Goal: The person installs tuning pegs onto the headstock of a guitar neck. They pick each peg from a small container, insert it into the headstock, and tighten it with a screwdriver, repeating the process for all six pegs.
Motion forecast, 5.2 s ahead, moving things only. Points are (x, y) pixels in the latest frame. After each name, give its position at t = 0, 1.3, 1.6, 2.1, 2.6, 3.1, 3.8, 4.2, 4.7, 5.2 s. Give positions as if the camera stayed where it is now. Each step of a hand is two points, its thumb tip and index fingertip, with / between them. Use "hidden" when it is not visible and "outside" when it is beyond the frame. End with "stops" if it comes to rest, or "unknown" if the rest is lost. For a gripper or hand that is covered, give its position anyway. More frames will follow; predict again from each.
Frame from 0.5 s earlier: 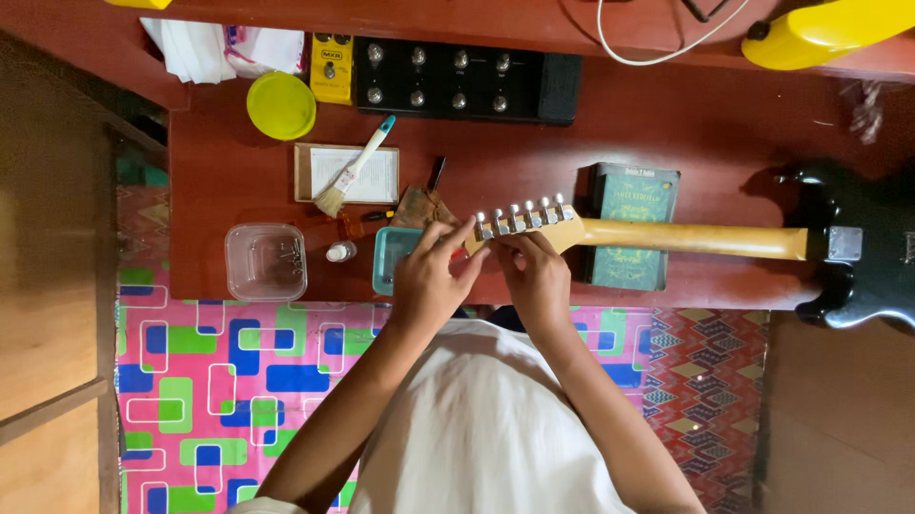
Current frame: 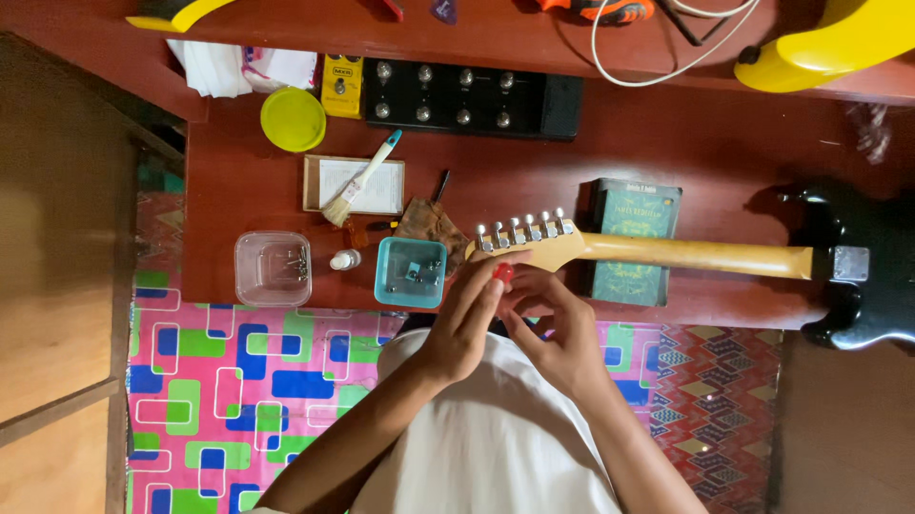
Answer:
small red-handled screwdriver: (503, 274) (574, 261) (568, 259) (550, 255) (533, 243) (538, 245) (545, 241) (539, 230) (541, 228) (552, 234)
left hand: (497, 279)/(529, 250) (495, 250)/(490, 239) (497, 251)/(490, 241) (473, 235)/(486, 231) (546, 253)/(549, 232) (541, 250)/(553, 228) (550, 245)/(556, 232) (554, 233)/(554, 214) (560, 233)/(561, 210) (555, 240)/(572, 224)
right hand: (500, 313)/(507, 283) (560, 257)/(555, 254) (542, 254)/(548, 255) (530, 254)/(534, 253) (534, 265)/(530, 261) (530, 252)/(531, 240) (519, 247)/(537, 235) (520, 241)/(532, 227) (538, 240)/(543, 237) (532, 237)/(550, 244)

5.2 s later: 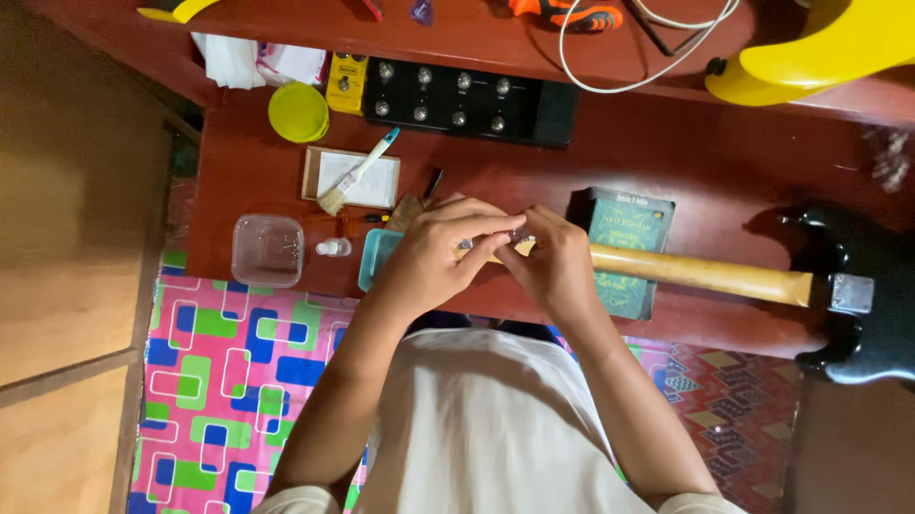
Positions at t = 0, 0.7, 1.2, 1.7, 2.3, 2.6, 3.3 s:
small red-handled screwdriver: (512, 233) (471, 291) (448, 324) (400, 320) hidden hidden hidden
clear plastic container: (267, 250) (267, 250) (267, 250) (270, 247) (229, 202) (226, 189) (226, 189)
teal plastic container: (379, 258) (379, 258) (379, 258) (376, 257) (283, 303) (244, 268) (249, 254)
left hand: (507, 237)/(524, 223) (505, 265)/(515, 253) (321, 237)/(351, 209) (261, 264)/(249, 267) (222, 231)/(223, 218) (186, 229)/(188, 218) (385, 362)/(378, 359)
right hand: (499, 236)/(515, 244) (504, 262)/(509, 263) (442, 300)/(444, 308) (394, 280)/(412, 253) (309, 329)/(325, 310) (269, 291)/(289, 271) (398, 341)/(408, 334)

